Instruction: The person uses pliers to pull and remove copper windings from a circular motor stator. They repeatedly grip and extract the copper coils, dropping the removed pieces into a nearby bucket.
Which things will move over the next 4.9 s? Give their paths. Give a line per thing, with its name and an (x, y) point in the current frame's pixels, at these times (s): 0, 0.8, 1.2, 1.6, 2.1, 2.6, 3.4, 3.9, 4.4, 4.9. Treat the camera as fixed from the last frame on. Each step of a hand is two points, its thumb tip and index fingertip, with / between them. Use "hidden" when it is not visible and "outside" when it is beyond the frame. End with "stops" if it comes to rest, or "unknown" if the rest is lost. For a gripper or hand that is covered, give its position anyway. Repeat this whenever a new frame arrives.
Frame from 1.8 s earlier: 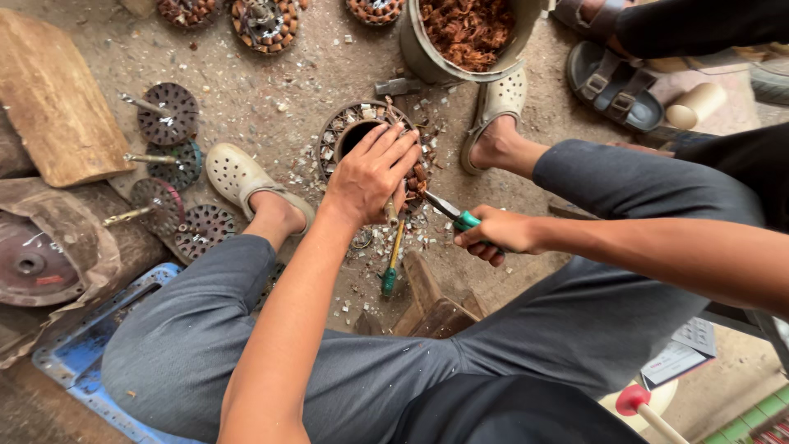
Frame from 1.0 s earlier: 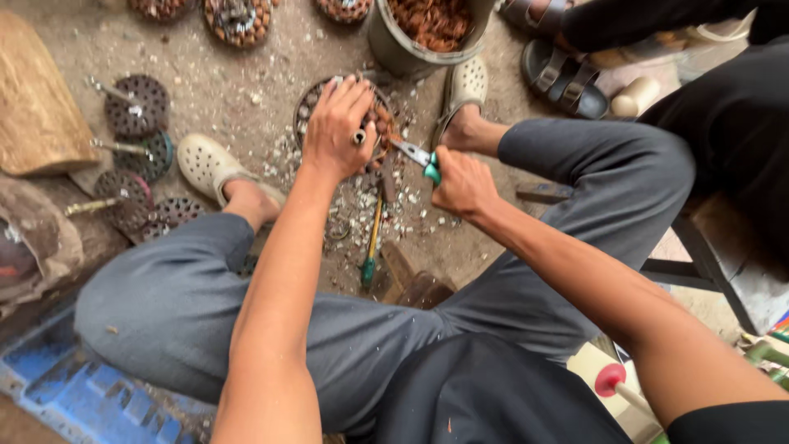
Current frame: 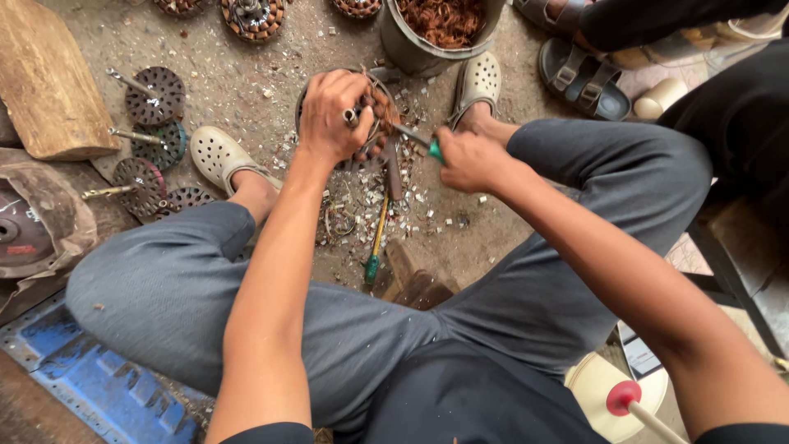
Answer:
green-handled pliers: (430, 146) (418, 187) (414, 154) (405, 143) (397, 145) (393, 141) (402, 158) (397, 152) (414, 140) (425, 107)
copper-wound stator with shaft: (359, 117) (343, 107) (343, 108) (344, 102) (342, 102) (341, 101) (341, 102) (345, 98) (340, 94) (370, 67)
left hand: (364, 104)/(365, 78) (350, 86)/(350, 65) (351, 82)/(349, 62) (351, 80)/(347, 63) (350, 79)/(347, 64) (348, 75)/(345, 59) (346, 71)/(343, 56) (343, 73)/(345, 57) (344, 71)/(349, 61) (367, 38)/(360, 17)
right hand: (450, 165)/(449, 144) (423, 207)/(396, 190) (425, 177)/(405, 169) (418, 163)/(403, 151) (390, 151)/(387, 134) (391, 152)/(406, 146) (389, 168)/(401, 177) (406, 186)/(404, 174) (427, 165)/(433, 140) (421, 133)/(412, 120)

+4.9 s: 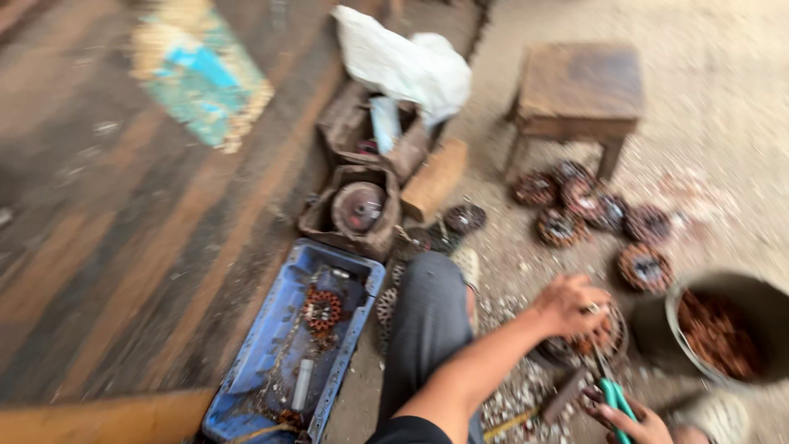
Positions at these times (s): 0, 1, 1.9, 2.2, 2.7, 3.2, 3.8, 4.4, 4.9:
green-handled pliers: (610, 390) hidden (577, 366) (581, 345) (567, 362) (579, 358) (577, 351) (557, 360) (564, 355)
copper-wound stator with shaft: (589, 329) (583, 318) (552, 303) (548, 290) stops
tuft of copper wire: hidden hidden hidden (544, 312) (548, 315) (549, 315) (548, 317) (552, 319) (561, 317)
left hand: (603, 314)/(606, 301) (597, 306)/(597, 292) (565, 296)/(572, 279) (562, 281)/(567, 267) (562, 282)/(567, 268) (564, 280)/(569, 268) (565, 283)/(568, 269) (569, 274)/(568, 273) (569, 276)/(566, 271)
right hand: (593, 402)/(590, 389) (510, 315)/(510, 288) (594, 391)/(603, 385) (599, 366)/(609, 349) (577, 401)/(589, 361) (583, 391)/(607, 354) (586, 382)/(602, 347) (559, 364)/(542, 366) (576, 381)/(591, 359)

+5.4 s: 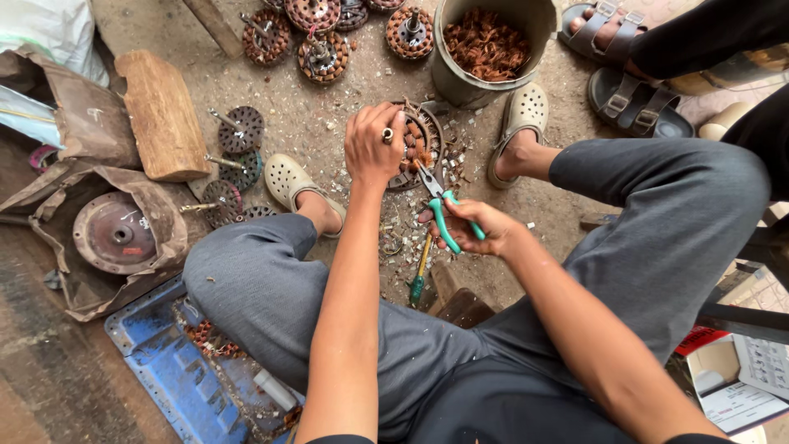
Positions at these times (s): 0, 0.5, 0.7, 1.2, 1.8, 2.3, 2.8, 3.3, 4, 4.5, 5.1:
green-handled pliers: (441, 201) (442, 194) (443, 198) (443, 199) (445, 188) (446, 185) (446, 195) (444, 202) (458, 190) (509, 172) (530, 126)
tuft of copper wire: (424, 158) (422, 155) (424, 151) (427, 158) (427, 155) (430, 151) (429, 152) (430, 157) (434, 155) (493, 133) hidden
right hand: (447, 200)/(428, 218) (450, 206)/(457, 195) (437, 206)/(433, 220) (434, 210)/(435, 222) (448, 195)/(455, 178) (445, 195)/(451, 169) (446, 187)/(441, 216) (432, 225)/(442, 226) (463, 192)/(457, 206) (511, 199)/(501, 174) (521, 159)/(530, 115)

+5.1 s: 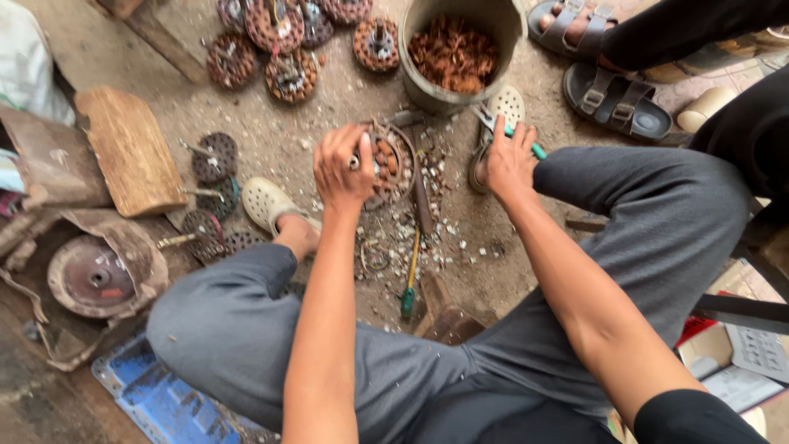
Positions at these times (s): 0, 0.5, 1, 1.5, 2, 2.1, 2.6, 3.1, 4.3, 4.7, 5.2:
green-handled pliers: (504, 131) (459, 185) (427, 198) (421, 203) (423, 201) (422, 201) (422, 215) (480, 154) (487, 83) (456, 191) (496, 176)
copper-wound stator with shaft: (369, 162) (368, 163) (370, 166) (368, 166) (370, 164) (370, 163) (370, 161) (371, 159) (371, 156) (367, 150) (335, 118)
left hand: (362, 137)/(362, 128) (366, 136)/(365, 128) (368, 136)/(365, 128) (368, 137)/(365, 129) (367, 136)/(364, 129) (368, 136)/(365, 129) (370, 133)/(365, 127) (368, 133)/(366, 124) (365, 132)/(364, 121) (361, 115)/(361, 123) (374, 103)/(323, 53)
right hand: (498, 164)/(504, 119) (459, 206)/(455, 178) (453, 222)/(416, 187) (447, 228)/(412, 192) (446, 228)/(414, 193) (449, 228)/(416, 191) (421, 236)/(420, 199) (469, 179)/(480, 141) (507, 100)/(475, 73) (463, 205)/(455, 184) (489, 221)/(511, 159)

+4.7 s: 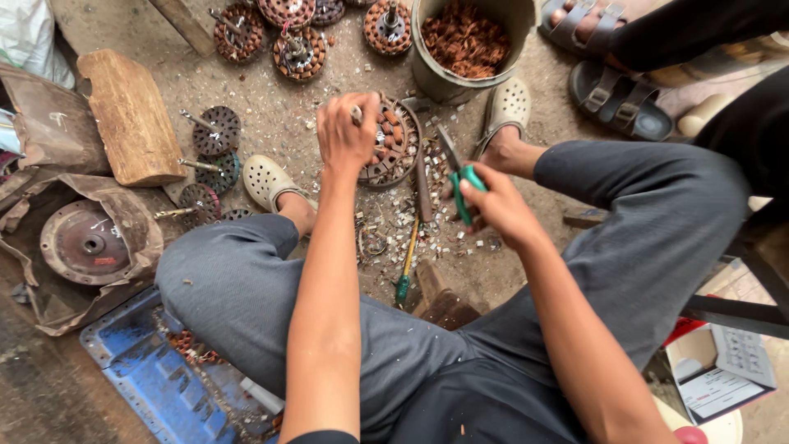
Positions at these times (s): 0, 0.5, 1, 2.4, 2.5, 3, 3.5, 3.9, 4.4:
green-handled pliers: (460, 175) (502, 158) (506, 125) (505, 190) (493, 190) (450, 197) (446, 194) stops
copper-wound stator with shaft: (374, 131) (347, 92) (346, 91) (385, 149) (381, 147) (388, 142) stops
left hand: (370, 94)/(369, 104) (386, 78)/(338, 26) (384, 90)/(284, 24) (401, 129)/(392, 84) (389, 132)/(370, 85) (394, 122)/(372, 104) (405, 121)/(392, 96) (403, 115)/(393, 98) (402, 115)/(394, 98)
right hand: (467, 188)/(460, 169) (492, 203)/(517, 142) (463, 162)/(505, 115) (476, 216)/(473, 203) (472, 223)/(467, 209) (455, 229)/(450, 209) (448, 221)/(448, 198) (449, 224)/(432, 191) (452, 218)/(432, 184)

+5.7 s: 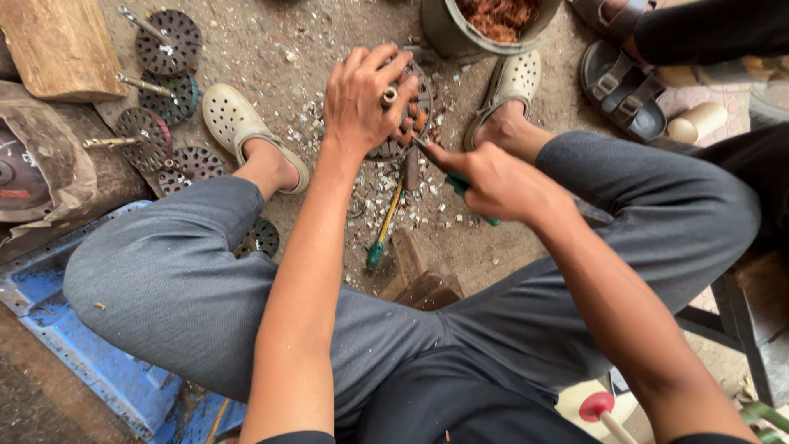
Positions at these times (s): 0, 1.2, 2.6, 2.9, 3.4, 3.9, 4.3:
green-handled pliers: (448, 171) (435, 178) (433, 161) (422, 186) (453, 144) (420, 187) (451, 152)
right hand: (481, 187)/(430, 140) (453, 194)/(447, 151) (431, 189)/(430, 172) (416, 186)/(418, 196) (460, 166)/(474, 129) (429, 185)/(406, 196) (474, 174)/(469, 131)

